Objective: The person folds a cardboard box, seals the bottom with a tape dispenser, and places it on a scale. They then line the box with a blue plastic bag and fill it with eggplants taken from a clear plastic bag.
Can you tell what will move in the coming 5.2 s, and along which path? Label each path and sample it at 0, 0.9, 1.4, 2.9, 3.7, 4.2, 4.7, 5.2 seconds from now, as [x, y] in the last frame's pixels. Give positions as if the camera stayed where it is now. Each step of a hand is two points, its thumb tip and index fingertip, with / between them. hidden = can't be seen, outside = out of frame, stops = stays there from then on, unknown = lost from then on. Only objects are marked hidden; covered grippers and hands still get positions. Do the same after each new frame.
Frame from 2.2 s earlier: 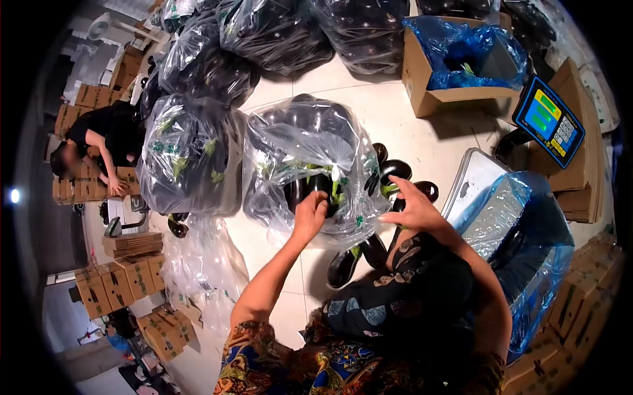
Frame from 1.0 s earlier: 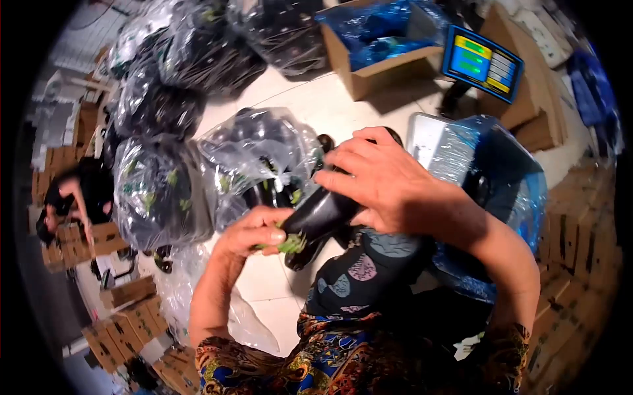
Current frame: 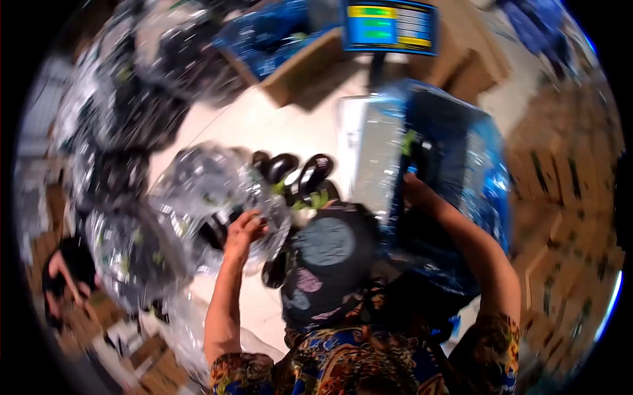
long dark purple eggplant: [412, 178] hidden hidden hidden [425, 195] [425, 195] [425, 195] hidden
long dark purple eggplant: hidden hidden [249, 216] [447, 209] [449, 193] [426, 186] [427, 191] [434, 183]
left hand: [257, 217]/[260, 212] [254, 199]/[251, 197] [256, 206]/[249, 208] [315, 229]/[357, 167] [420, 150]/[424, 134] [413, 162]/[414, 145] [414, 165]/[419, 150] [396, 197]/[412, 191]
right hand: [393, 192]/[400, 182] [358, 182]/[359, 174] [347, 199]/[346, 188] [520, 176]/[484, 173] [445, 201]/[439, 200] [415, 205]/[433, 193] [425, 189]/[424, 184] [425, 194]/[446, 172]

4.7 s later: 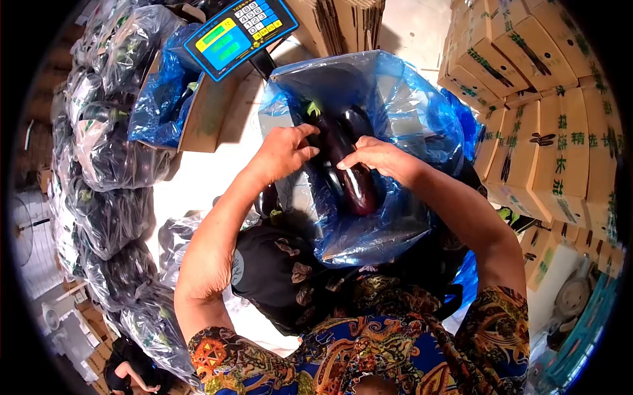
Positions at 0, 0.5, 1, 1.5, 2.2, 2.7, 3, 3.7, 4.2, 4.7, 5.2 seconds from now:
long dark purple eggplant: [347, 166] [355, 152] [353, 154] [347, 150] [350, 150] [350, 149] [349, 155] [341, 138] stops
long dark purple eggplant: hidden hidden hidden hidden hidden hidden hidden hidden [215, 262] [216, 262] [201, 272]
left hand: [312, 152]/[314, 133] [325, 186]/[343, 169] [321, 182]/[330, 172] [322, 183]/[329, 174] [226, 266]/[229, 260] [239, 272]/[241, 264] [234, 257]/[235, 245] [221, 275]/[222, 272] [200, 258]/[195, 257] [200, 244]/[193, 252] [199, 285]/[209, 280]
right hand: [342, 166]/[350, 157] [353, 168]/[368, 132] [352, 173]/[362, 126] [354, 184]/[356, 134] [354, 150]/[362, 126] [350, 178]/[363, 151] [355, 173]/[355, 158] [345, 161]/[354, 151] [229, 222]/[225, 215] [249, 221]/[246, 213] [233, 216]/[228, 207]

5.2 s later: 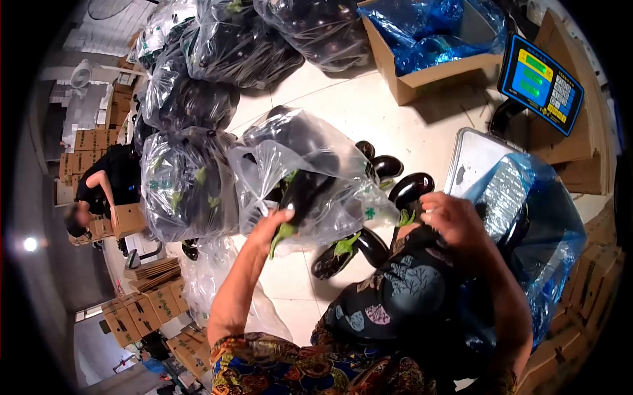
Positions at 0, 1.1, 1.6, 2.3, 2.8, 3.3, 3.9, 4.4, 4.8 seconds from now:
long dark purple eggplant: [301, 197] [521, 257] [523, 248] stops
long dark purple eggplant: hidden hidden hidden hidden [305, 201] [245, 246] [438, 261] [526, 318] [525, 266]
left hand: [291, 210]/[298, 209] [531, 292]/[523, 253] [511, 294]/[521, 253] [285, 212]/[288, 213] [327, 191]/[314, 184] [223, 204]/[224, 184] [405, 211]/[425, 130] [476, 355]/[506, 363] [483, 340]/[512, 322]
right hand: [428, 216]/[427, 201] [572, 271]/[565, 257] [543, 273]/[552, 262] [509, 261]/[511, 247] [435, 238]/[433, 223] [444, 244]/[442, 229] [488, 309]/[486, 271] [535, 296]/[527, 288] [542, 244]/[527, 236]

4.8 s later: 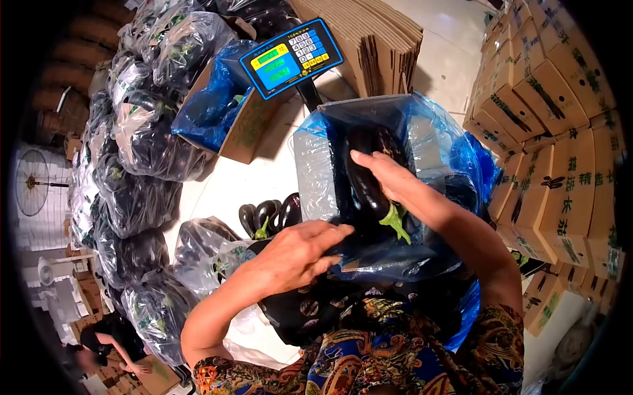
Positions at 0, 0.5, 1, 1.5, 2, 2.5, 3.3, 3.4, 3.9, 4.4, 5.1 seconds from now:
long dark purple eggplant: [368, 180] [356, 173] stops
open clear plastic bag of eggplants: [210, 255] [210, 255] [210, 255] [210, 255] [210, 255] [210, 255] [210, 255] [213, 272] [231, 284] [232, 282] [223, 278]
left hand: [337, 263]/[351, 229] [274, 215]/[275, 196] [276, 232]/[277, 226] [282, 241]/[284, 234] [278, 245]/[285, 232] [272, 248]/[278, 236] [227, 295]/[216, 295] [228, 287]/[212, 287] [272, 312]/[273, 308] [235, 289]/[235, 282] [224, 255]/[210, 262]
right hand: [353, 153]/[344, 162] [346, 186]/[365, 162] [377, 174]/[375, 160] [369, 185]/[366, 172] [370, 190]/[367, 177] [382, 175]/[379, 164] [278, 211]/[272, 201] [255, 225]/[251, 215] [250, 231]/[252, 224] [256, 234]/[257, 231] [244, 236]/[251, 233]

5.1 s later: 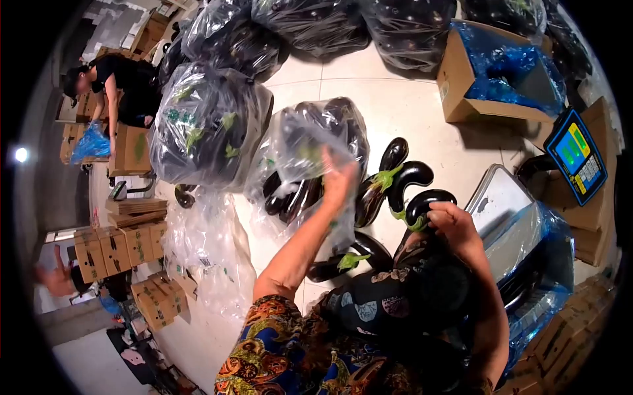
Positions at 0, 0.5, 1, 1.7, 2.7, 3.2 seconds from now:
purple eggplant with yellow-green scar: hidden hidden hidden [328, 160] [441, 184] [546, 289]
open clear plastic bag of eggplants: [312, 166] [315, 169] [319, 167] [335, 168] [320, 168] [320, 168]
left hand: [355, 163]/[326, 145] [406, 188]/[407, 180] [373, 207]/[378, 194] [337, 159]/[328, 140] [392, 171]/[412, 181] [544, 303]/[549, 245]
right hand: [436, 214]/[431, 209] [383, 172]/[393, 141] [372, 118]/[378, 127] [386, 112]/[389, 116] [528, 208]/[505, 204] [494, 290]/[504, 285]

